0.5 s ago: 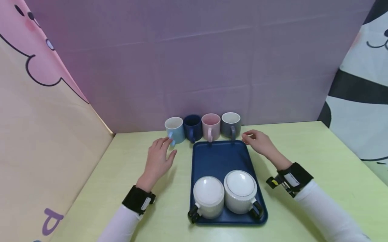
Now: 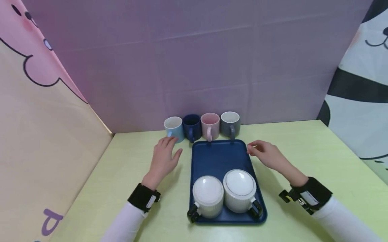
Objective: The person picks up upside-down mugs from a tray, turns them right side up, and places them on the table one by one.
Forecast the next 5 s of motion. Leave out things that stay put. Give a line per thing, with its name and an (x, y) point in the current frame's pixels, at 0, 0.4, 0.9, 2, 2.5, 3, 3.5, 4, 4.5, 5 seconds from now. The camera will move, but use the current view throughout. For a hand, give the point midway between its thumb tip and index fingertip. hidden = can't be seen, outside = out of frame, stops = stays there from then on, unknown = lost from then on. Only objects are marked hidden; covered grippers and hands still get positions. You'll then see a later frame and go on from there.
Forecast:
white ribbed mug with black handle: (240, 191) (240, 191) (240, 191) (240, 191) (240, 191) (240, 191) (239, 187) (242, 178) (243, 172) (242, 160)
left hand: (180, 143) (186, 141) (192, 141) (204, 142) (206, 141) (207, 143) (207, 142) (207, 141) (208, 137) (212, 134)
right hand: (249, 147) (252, 156) (254, 172) (253, 202) (253, 205) (252, 206) (251, 199) (255, 185) (260, 177) (258, 162)

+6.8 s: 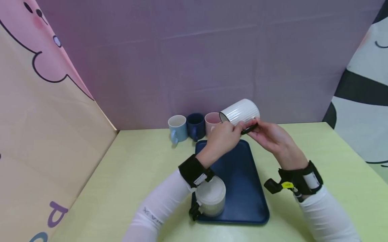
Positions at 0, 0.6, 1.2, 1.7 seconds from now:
left hand: (240, 130) (240, 124) (235, 118) (232, 118)
right hand: (254, 119) (253, 119) (249, 120) (246, 122)

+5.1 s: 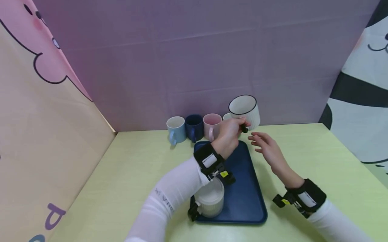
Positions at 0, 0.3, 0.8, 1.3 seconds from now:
right hand: (254, 134) (259, 138) (268, 141) unknown

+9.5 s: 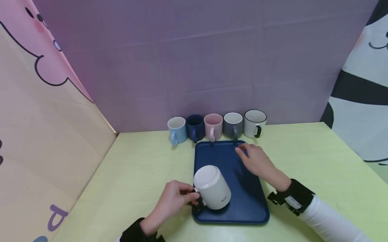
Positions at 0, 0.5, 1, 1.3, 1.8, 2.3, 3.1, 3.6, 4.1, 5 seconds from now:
white ribbed mug with black handle: (212, 188) (211, 167) (208, 150) (209, 142) (212, 131) (215, 126) (216, 124) (217, 125) (219, 123) (258, 110)
left hand: (201, 194) (202, 177) (202, 162) (204, 154) (208, 145) (213, 140) (213, 139) (217, 141) (220, 140) (209, 142)
right hand: (239, 148) (235, 148) (231, 148) (231, 147) (222, 151) (220, 143) (223, 139) (230, 140) (234, 137) (267, 123)

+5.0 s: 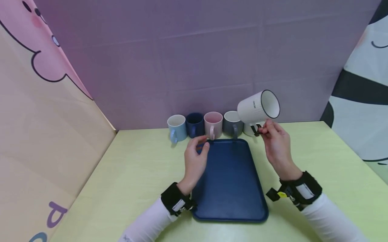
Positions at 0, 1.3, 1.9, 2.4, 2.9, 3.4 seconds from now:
white ribbed mug with black handle: (258, 108) (280, 113) (286, 116) (285, 118) (282, 119) hidden
left hand: (209, 140) (188, 144) (186, 145) (184, 148) (179, 149) unknown
right hand: (267, 122) (286, 122) (290, 124) (289, 124) (286, 124) unknown

